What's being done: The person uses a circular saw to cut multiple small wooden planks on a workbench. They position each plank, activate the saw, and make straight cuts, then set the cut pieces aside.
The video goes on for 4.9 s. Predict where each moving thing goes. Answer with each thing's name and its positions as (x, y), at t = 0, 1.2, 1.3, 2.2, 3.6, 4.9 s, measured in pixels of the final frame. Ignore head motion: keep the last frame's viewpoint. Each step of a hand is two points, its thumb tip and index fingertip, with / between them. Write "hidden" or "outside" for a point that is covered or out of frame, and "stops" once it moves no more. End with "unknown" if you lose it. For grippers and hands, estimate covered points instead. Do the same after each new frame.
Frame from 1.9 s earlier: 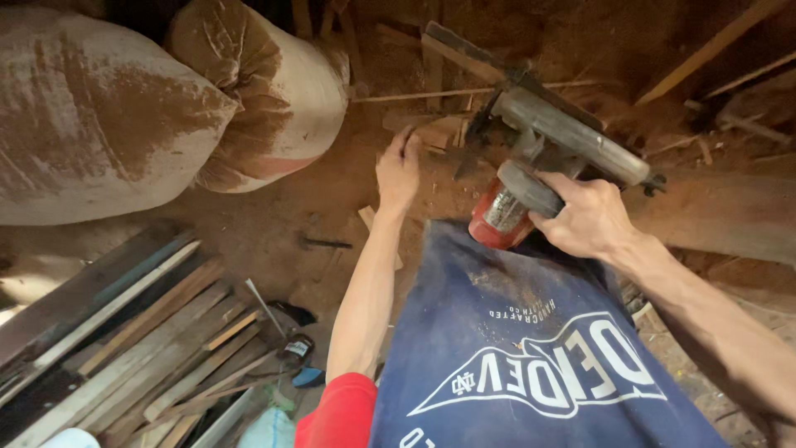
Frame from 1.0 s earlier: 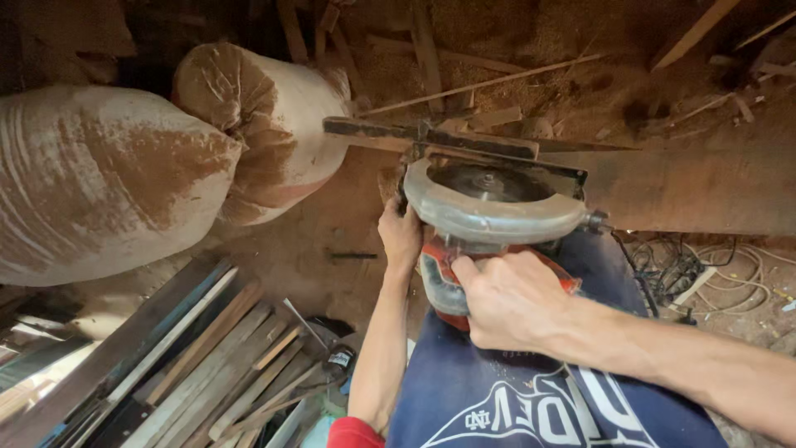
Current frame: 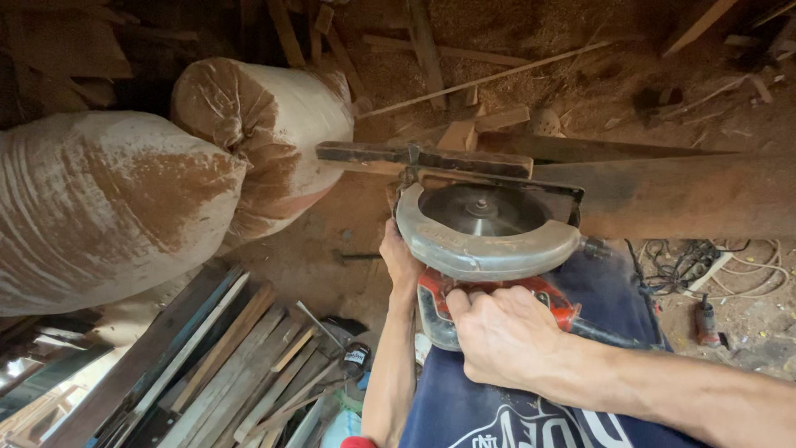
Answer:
red and silver circular saw: (483, 245) (467, 247) (466, 247) (464, 246) (470, 245) (552, 242)
left hand: (415, 225)/(406, 219) (412, 224)/(403, 212) (410, 221)/(404, 214) (411, 221)/(403, 212) (409, 221)/(402, 215) (405, 167)/(393, 139)
right hand: (480, 339)/(468, 303) (453, 339)/(450, 314) (451, 337)/(447, 314) (446, 338)/(444, 314) (452, 341)/(449, 313) (570, 336)/(549, 292)

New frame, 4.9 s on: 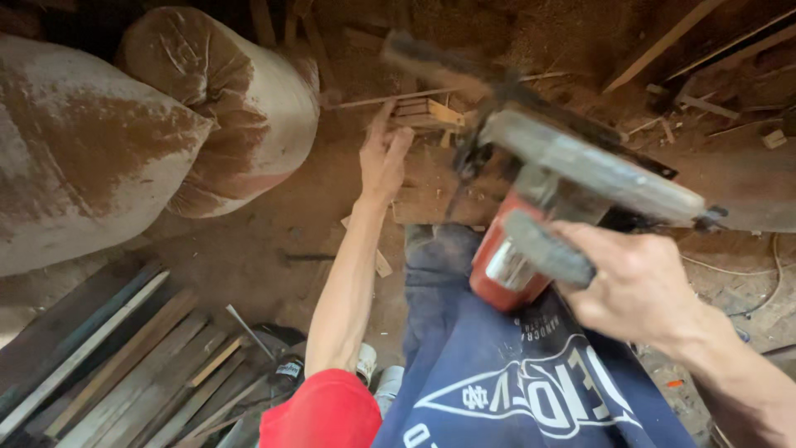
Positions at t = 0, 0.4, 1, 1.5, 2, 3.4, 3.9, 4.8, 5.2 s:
red and silver circular saw: (553, 187) (594, 165) (578, 177) (574, 176) (583, 185) (595, 174) stops
grooved wooden plank with green edge: (423, 115) (439, 142) (443, 149) (440, 147) (449, 148) (398, 136) (437, 146) stops
left hand: (399, 132)/(389, 105) (428, 150)/(410, 134) (435, 160)/(418, 144) (438, 159)/(411, 136) (439, 151)/(416, 137) (386, 116)/(408, 127) (446, 119)/(443, 121) (448, 129)/(439, 124) (449, 123)/(440, 117)
right hand: (569, 274)/(552, 229) (600, 230)/(595, 190) (596, 238)/(587, 204) (591, 237)/(585, 200) (603, 243)/(580, 206) (395, 155)/(407, 122) (405, 136)/(414, 139) (410, 132)/(415, 129) (402, 137)/(412, 126)

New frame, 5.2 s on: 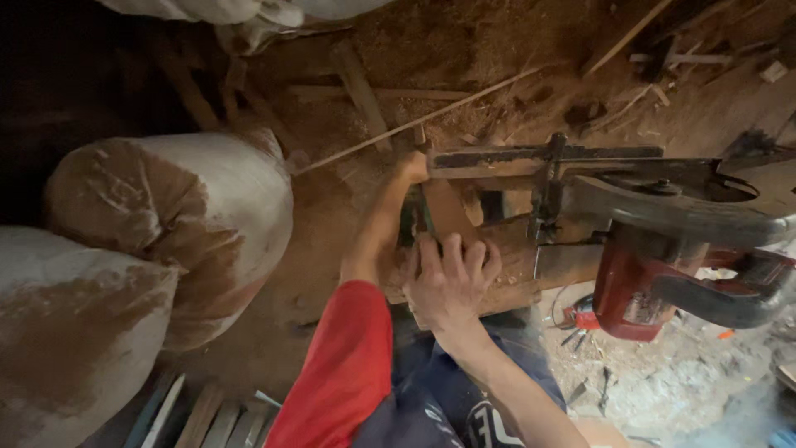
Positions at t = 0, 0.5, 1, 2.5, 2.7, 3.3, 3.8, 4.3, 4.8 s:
red and silver circular saw: (657, 234) (657, 234) (599, 233) (558, 296) (556, 292) (544, 290) (531, 294) (526, 295) (517, 296)
grooved wooden plank with green edge: (446, 212) (428, 238) (433, 248) (469, 186) stops
left hand: (439, 166)/(425, 159) (422, 248)/(422, 228) (417, 254)/(393, 245) (428, 287)/(414, 287) (430, 287)/(412, 284) (425, 286)/(410, 288) (426, 283)/(414, 278) (422, 283)/(413, 276) (417, 283)/(408, 272)
right hand: (417, 251)/(425, 237) (442, 298)/(450, 248) (647, 320)/(637, 273) (601, 405)/(576, 373) (598, 402)/(571, 367) (584, 401)/(559, 368) (561, 405)/(541, 369) (553, 409)/(530, 370) (540, 410)/(523, 375)

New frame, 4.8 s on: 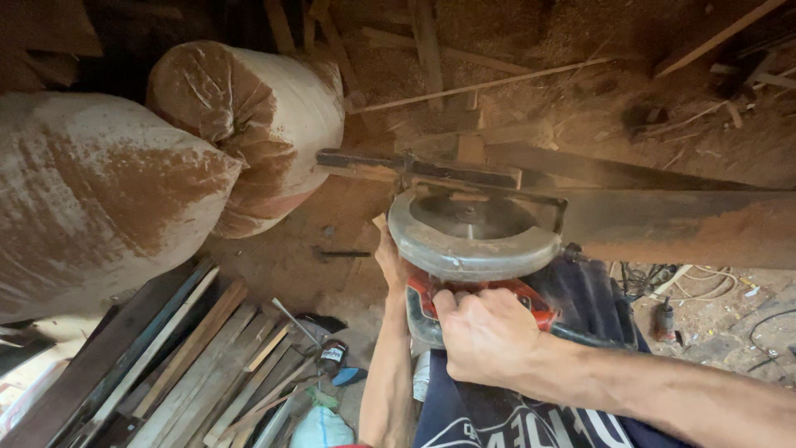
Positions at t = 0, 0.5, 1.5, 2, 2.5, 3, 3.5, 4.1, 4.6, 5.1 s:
red and silver circular saw: (470, 249) (459, 258) (601, 212) (590, 204) (583, 206) (586, 206) (580, 206) (584, 223) (516, 265) (515, 256)
grooved wooden plank with green edge: (470, 149) (471, 167) (472, 205) (460, 223) (452, 209) (444, 206) (452, 201) (441, 203) (455, 176) (471, 146)
left hand: (404, 228)/(400, 218) (383, 236)/(382, 234) (444, 216)/(455, 196) (438, 218)/(430, 200) (426, 197)/(418, 187) (412, 196)/(405, 189) (432, 193)/(421, 194) (416, 215)/(410, 198) (420, 237)/(426, 217) (424, 234)/(415, 225)
right hand: (459, 339)/(456, 311) (471, 352)/(441, 309) (591, 266)/(593, 238) (582, 257)/(590, 228) (580, 261)/(588, 230) (580, 258)/(589, 228) (576, 259)/(584, 230) (584, 304)/(584, 254) (516, 351)/(487, 306) (516, 351)/(504, 320)

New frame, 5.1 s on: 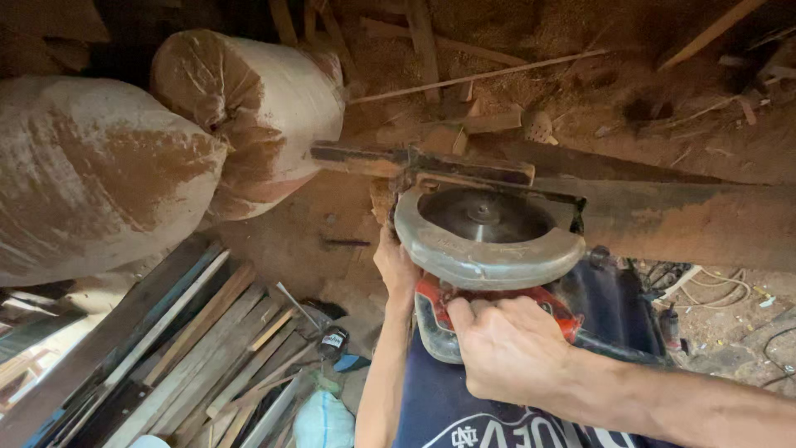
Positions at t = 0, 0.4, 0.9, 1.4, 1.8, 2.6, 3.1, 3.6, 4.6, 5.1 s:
red and silver circular saw: (485, 253) (483, 250) (478, 246) (471, 245) (466, 245) (453, 243) (443, 242) (435, 250) (586, 195) (558, 183)
grooved wooden plank with green edge: (445, 141) (445, 141) (445, 141) (445, 141) (445, 141) (445, 141) (445, 141) (447, 157) (452, 191) (396, 269)
left hand: (406, 228)/(399, 219) (400, 230)/(394, 225) (396, 225)/(391, 226) (395, 226)/(392, 226) (401, 227)/(394, 223) (400, 222)/(394, 214) (394, 223)/(391, 219) (369, 227)/(370, 226) (419, 196)/(415, 178) (383, 288)/(359, 293)
right hand: (480, 348)/(472, 316) (481, 344)/(470, 314) (476, 340)/(466, 314) (465, 339)/(455, 307) (457, 335)/(439, 294) (437, 331)/(431, 309) (428, 325)/(418, 295) (448, 340)/(418, 299) (596, 251)/(599, 214) (582, 228)/(585, 193)

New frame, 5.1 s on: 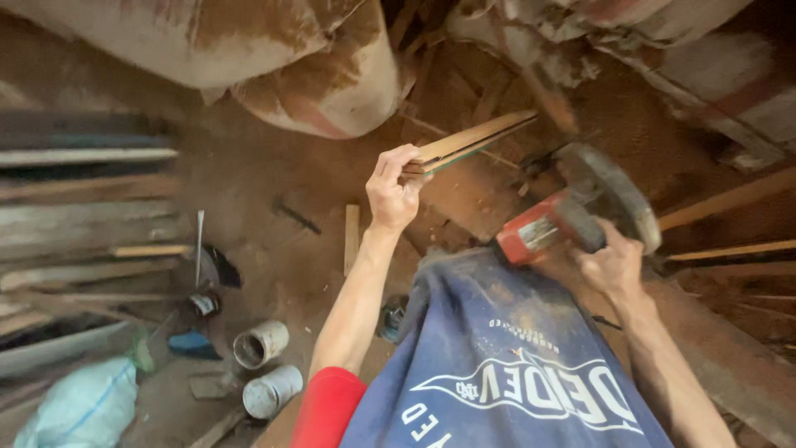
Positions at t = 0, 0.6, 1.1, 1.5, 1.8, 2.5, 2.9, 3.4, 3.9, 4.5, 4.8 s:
red and silver circular saw: (575, 199) (593, 205) (609, 203) (599, 199) (597, 209) (648, 234) (640, 230) (634, 225) (624, 232) (619, 236) (620, 242)
grooved wooden plank with green edge: (466, 143) (447, 178) (463, 195) (467, 184) (471, 198) (513, 105) (517, 125) (532, 148) (516, 142) (506, 166) (497, 158)
left hand: (428, 169)/(418, 150) (395, 234)/(392, 231) (412, 254)/(424, 257) (442, 249)/(404, 235) (439, 263)/(406, 239) (488, 169)/(500, 119) (557, 136)/(576, 107) (556, 147)/(573, 133) (525, 159)/(529, 142) (504, 177)/(514, 160) (494, 168)/(499, 148)
right hand: (571, 242)/(588, 216) (592, 238)/(617, 215) (602, 232)/(630, 208) (588, 230)/(615, 208) (583, 241)/(605, 215) (633, 273)/(653, 246) (638, 266)/(654, 247) (629, 264)/(650, 244) (617, 275)/(631, 256) (611, 274)/(625, 266) (613, 280)/(628, 269)

